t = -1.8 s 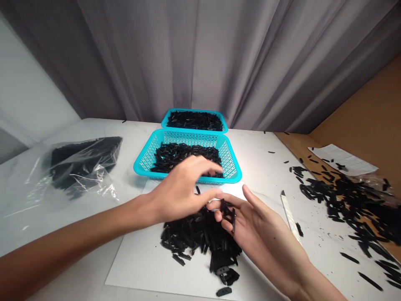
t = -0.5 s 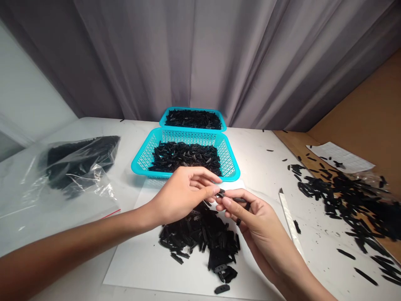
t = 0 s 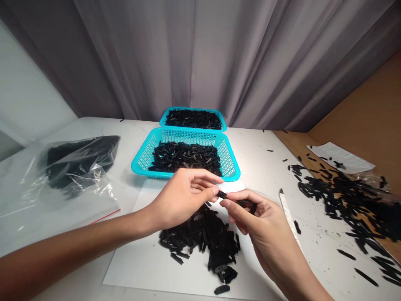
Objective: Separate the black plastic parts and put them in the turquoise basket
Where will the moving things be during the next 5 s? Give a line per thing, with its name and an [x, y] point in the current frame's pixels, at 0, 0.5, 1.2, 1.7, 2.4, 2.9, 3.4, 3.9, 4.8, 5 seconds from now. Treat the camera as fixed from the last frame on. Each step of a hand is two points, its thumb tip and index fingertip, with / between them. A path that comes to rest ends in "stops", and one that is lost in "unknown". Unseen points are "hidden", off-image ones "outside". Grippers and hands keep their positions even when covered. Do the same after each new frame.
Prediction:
small bunch of black plastic parts: [236, 201] [235, 200] [228, 197] [230, 191] [229, 192] [227, 198] [225, 197] [231, 211] [222, 214] [223, 212]
left hand: [222, 190]/[226, 185] [223, 191]/[224, 191] [222, 201]/[222, 185] [220, 195]/[221, 171] [222, 194]/[222, 171] [222, 196]/[225, 191] [220, 200]/[220, 188] [228, 215]/[236, 202] [210, 209]/[213, 209] [214, 204]/[217, 206]
right hand: [222, 196]/[222, 200] [223, 195]/[222, 197] [229, 193]/[226, 198] [234, 188]/[232, 192] [232, 188]/[230, 192] [227, 194]/[225, 201] [229, 192]/[222, 187] [240, 183]/[228, 183] [236, 184]/[218, 195] [233, 190]/[219, 191]

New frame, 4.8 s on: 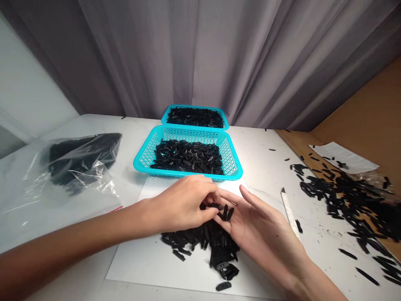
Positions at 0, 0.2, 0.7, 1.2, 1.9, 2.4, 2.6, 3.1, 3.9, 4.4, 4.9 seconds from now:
small bunch of black plastic parts: [224, 212] [226, 211] [224, 196] [227, 192] [226, 190] [228, 214] [226, 215] [229, 210] [225, 185] [227, 192] [228, 192]
left hand: [212, 207]/[215, 208] [216, 202]/[219, 204] [221, 199]/[226, 192] [223, 197]/[226, 187] [218, 186]/[226, 183] [234, 228]/[240, 215] [229, 220]/[237, 217] [224, 210]/[230, 212] [227, 192]/[225, 189] [237, 197]/[231, 202] [229, 198]/[231, 199]
right hand: [239, 182]/[221, 193] [236, 188]/[222, 189] [227, 192]/[224, 205] [236, 187]/[229, 198] [234, 188]/[224, 196] [255, 180]/[224, 179] [253, 181]/[217, 180] [248, 179]/[218, 179] [236, 184]/[218, 185] [228, 198]/[225, 186] [229, 197]/[226, 191]

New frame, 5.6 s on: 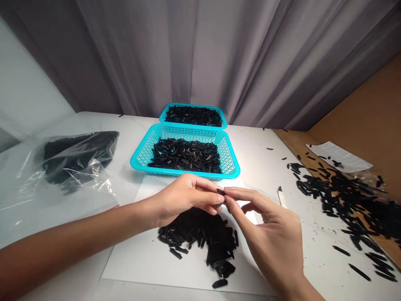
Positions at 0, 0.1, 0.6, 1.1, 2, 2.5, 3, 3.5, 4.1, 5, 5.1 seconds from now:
small bunch of black plastic parts: [221, 192] [221, 193] [223, 192] [223, 192] [228, 190] [227, 190] [226, 192] [228, 187] [225, 192] hidden hidden
left hand: [228, 201]/[232, 199] [228, 201]/[233, 200] [227, 202]/[232, 197] [227, 194]/[231, 184] [225, 185]/[224, 175] [223, 180]/[226, 175] [227, 188]/[227, 177] [223, 185]/[223, 175] [226, 190]/[229, 184] [200, 248]/[212, 192] [189, 262]/[208, 190]
right hand: [227, 198]/[223, 196] [228, 196]/[223, 194] [230, 197]/[225, 194] [230, 196]/[227, 194] [233, 194]/[237, 190] [233, 194]/[236, 192] [231, 196]/[231, 197] [235, 192]/[236, 188] [227, 198]/[227, 198] [221, 198]/[207, 195] [228, 197]/[217, 195]

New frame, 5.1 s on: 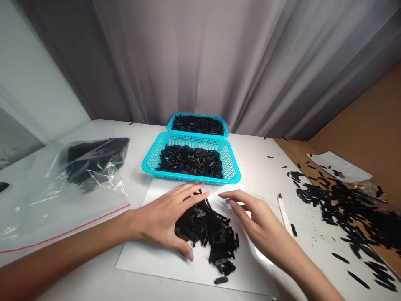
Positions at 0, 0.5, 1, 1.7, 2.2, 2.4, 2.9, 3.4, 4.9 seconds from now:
large handful of black plastic parts: [209, 227] [210, 227] [214, 212] [237, 209] [234, 216] [238, 214] [238, 211] [244, 208] [245, 211]
left hand: [192, 258]/[211, 193] [216, 253]/[222, 213] [219, 205]/[223, 200] [248, 224]/[252, 205] [218, 197]/[228, 202] [218, 197]/[229, 197] [223, 194]/[232, 190] [223, 193]/[229, 188] [223, 188]/[225, 191]
right hand: [229, 200]/[219, 198] [222, 244]/[212, 219] [228, 196]/[218, 205] [230, 193]/[226, 195] [225, 197]/[222, 197] [227, 197]/[226, 197] [226, 194]/[222, 198] [230, 193]/[226, 195] [233, 189]/[231, 198]

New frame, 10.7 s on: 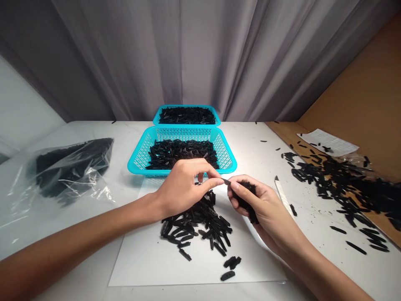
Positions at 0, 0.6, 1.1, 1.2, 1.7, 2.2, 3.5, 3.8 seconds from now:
large handful of black plastic parts: [246, 198] [246, 200] [241, 204] [241, 205] [242, 204] [245, 201] [249, 199] [249, 200]
left hand: [223, 181]/[222, 183] [220, 178]/[222, 181] [228, 196]/[230, 194] [225, 194]/[228, 196] [222, 191]/[226, 192] [213, 176]/[218, 178] [221, 182]/[220, 187] [212, 168]/[212, 174]

